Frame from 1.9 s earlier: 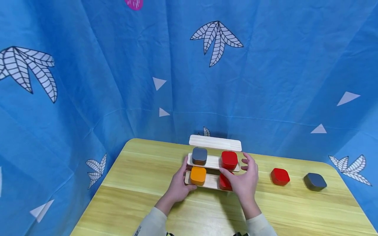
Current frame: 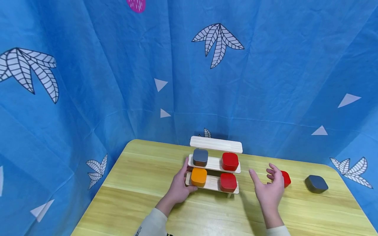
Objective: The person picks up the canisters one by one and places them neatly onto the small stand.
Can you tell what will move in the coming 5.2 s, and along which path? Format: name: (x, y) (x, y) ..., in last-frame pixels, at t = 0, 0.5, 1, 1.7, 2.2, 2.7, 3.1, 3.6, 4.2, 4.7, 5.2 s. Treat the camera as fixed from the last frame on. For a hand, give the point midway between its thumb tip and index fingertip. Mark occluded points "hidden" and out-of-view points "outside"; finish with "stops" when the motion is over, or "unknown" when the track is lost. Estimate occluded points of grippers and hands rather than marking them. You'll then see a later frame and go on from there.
red square canister: (285, 178) (285, 178) (285, 178) (285, 178) (285, 178) (281, 178) (281, 177) (280, 177) (280, 176) (279, 175) (277, 173)
right hand: (260, 166) (268, 169) (273, 170) (280, 174) (281, 173) (281, 172) (281, 173) (280, 173) (280, 174) (280, 173) (278, 169)

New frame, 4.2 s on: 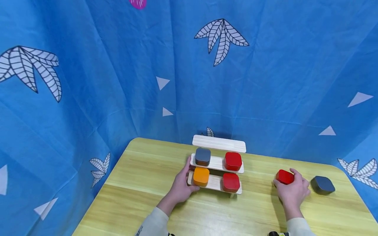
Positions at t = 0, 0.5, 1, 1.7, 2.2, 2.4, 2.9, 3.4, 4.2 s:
red square canister: (285, 177) (285, 176) (282, 174) (276, 167) (273, 163) (272, 161) (268, 157) (264, 154) (258, 150)
right hand: (285, 174) (285, 173) (282, 169) (276, 163) (273, 158) (272, 156) (269, 153) (266, 150) (258, 147)

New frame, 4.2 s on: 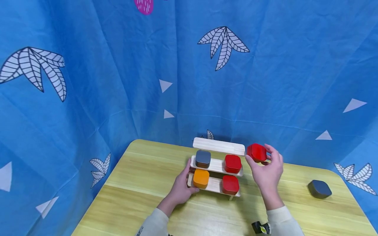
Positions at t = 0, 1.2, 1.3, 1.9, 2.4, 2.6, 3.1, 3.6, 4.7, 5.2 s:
red square canister: (257, 153) (243, 149) (241, 149) (233, 148) (227, 146) (225, 146) (221, 144) (216, 144) (206, 142) (204, 141)
right hand: (257, 150) (243, 146) (241, 145) (232, 144) (226, 143) (224, 142) (220, 141) (215, 141) (203, 141) (202, 140)

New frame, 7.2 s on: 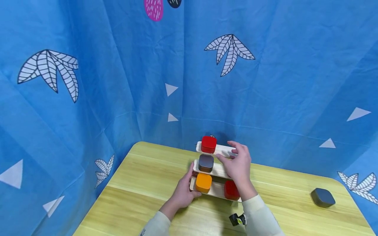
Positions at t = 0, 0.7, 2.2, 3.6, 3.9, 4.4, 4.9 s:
right hand: (223, 148) (233, 149) (251, 154) (266, 167) (270, 170) (280, 174) (286, 178)

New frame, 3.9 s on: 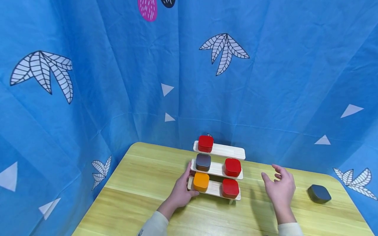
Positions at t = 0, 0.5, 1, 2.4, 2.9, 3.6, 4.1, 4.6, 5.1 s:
right hand: (267, 169) (277, 173) (284, 177) (306, 188) (308, 191) (307, 191) (305, 190) (306, 189) (310, 188)

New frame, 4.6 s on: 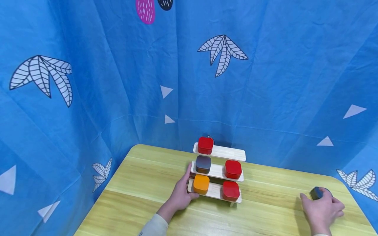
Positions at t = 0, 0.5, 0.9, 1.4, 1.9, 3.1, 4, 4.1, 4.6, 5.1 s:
dark gray square canister: (321, 195) (319, 193) (319, 192) (319, 191) (320, 192) (313, 191) (304, 182) (302, 181) (300, 178) (297, 174)
right hand: (310, 191) (313, 191) (316, 190) (317, 190) (320, 189) (313, 186) (305, 177) (304, 176) (301, 172) (297, 169)

